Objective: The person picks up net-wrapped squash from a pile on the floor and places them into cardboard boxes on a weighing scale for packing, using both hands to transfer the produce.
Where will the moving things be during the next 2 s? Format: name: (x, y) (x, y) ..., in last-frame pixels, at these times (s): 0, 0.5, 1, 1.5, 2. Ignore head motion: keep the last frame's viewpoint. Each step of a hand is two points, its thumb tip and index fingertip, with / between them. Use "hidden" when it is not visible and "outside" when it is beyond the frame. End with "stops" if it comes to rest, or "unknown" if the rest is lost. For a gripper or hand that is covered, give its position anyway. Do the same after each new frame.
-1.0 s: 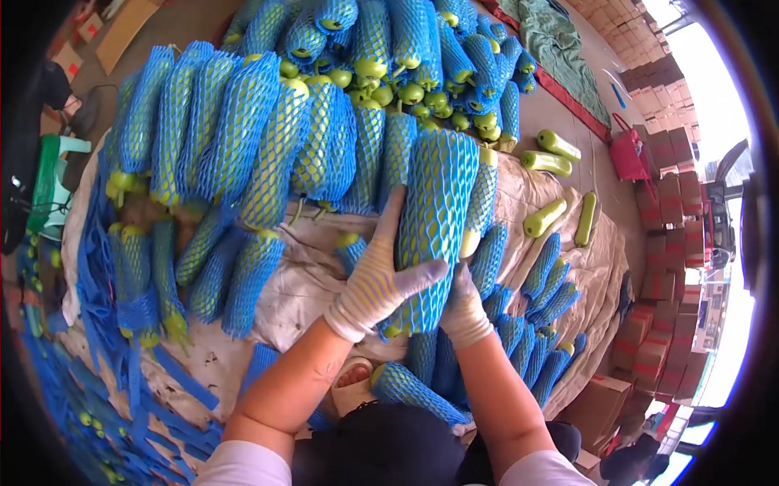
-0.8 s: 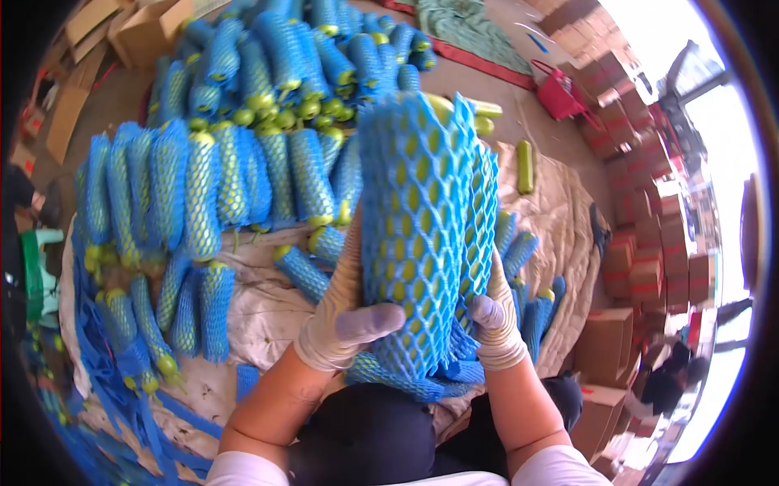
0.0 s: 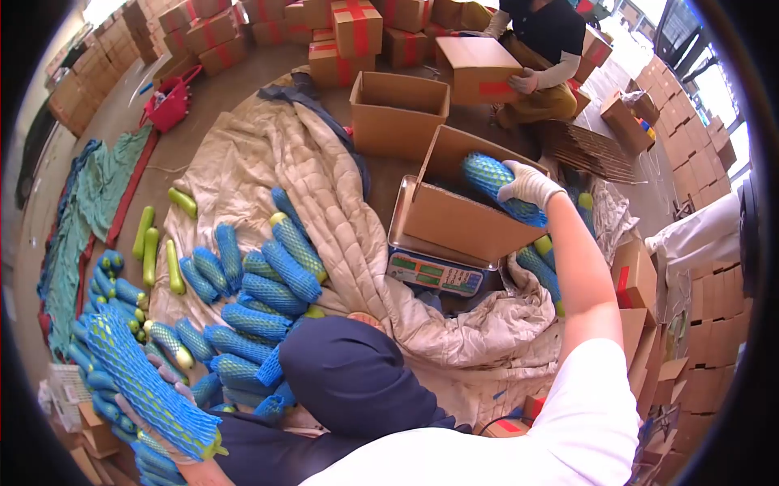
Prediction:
green squash in blue foam net: (146, 384) (225, 261) (496, 173) hidden hidden
left hand: (122, 394)/(141, 352) (154, 267)/(207, 224) (144, 333)/(166, 284) (126, 399)/(125, 364) (127, 406)/(127, 377)
right hand: (501, 199)/(501, 165) (474, 182)/(453, 150) (504, 191)/(497, 149) (491, 164)/(487, 142) (490, 207)/(493, 181)

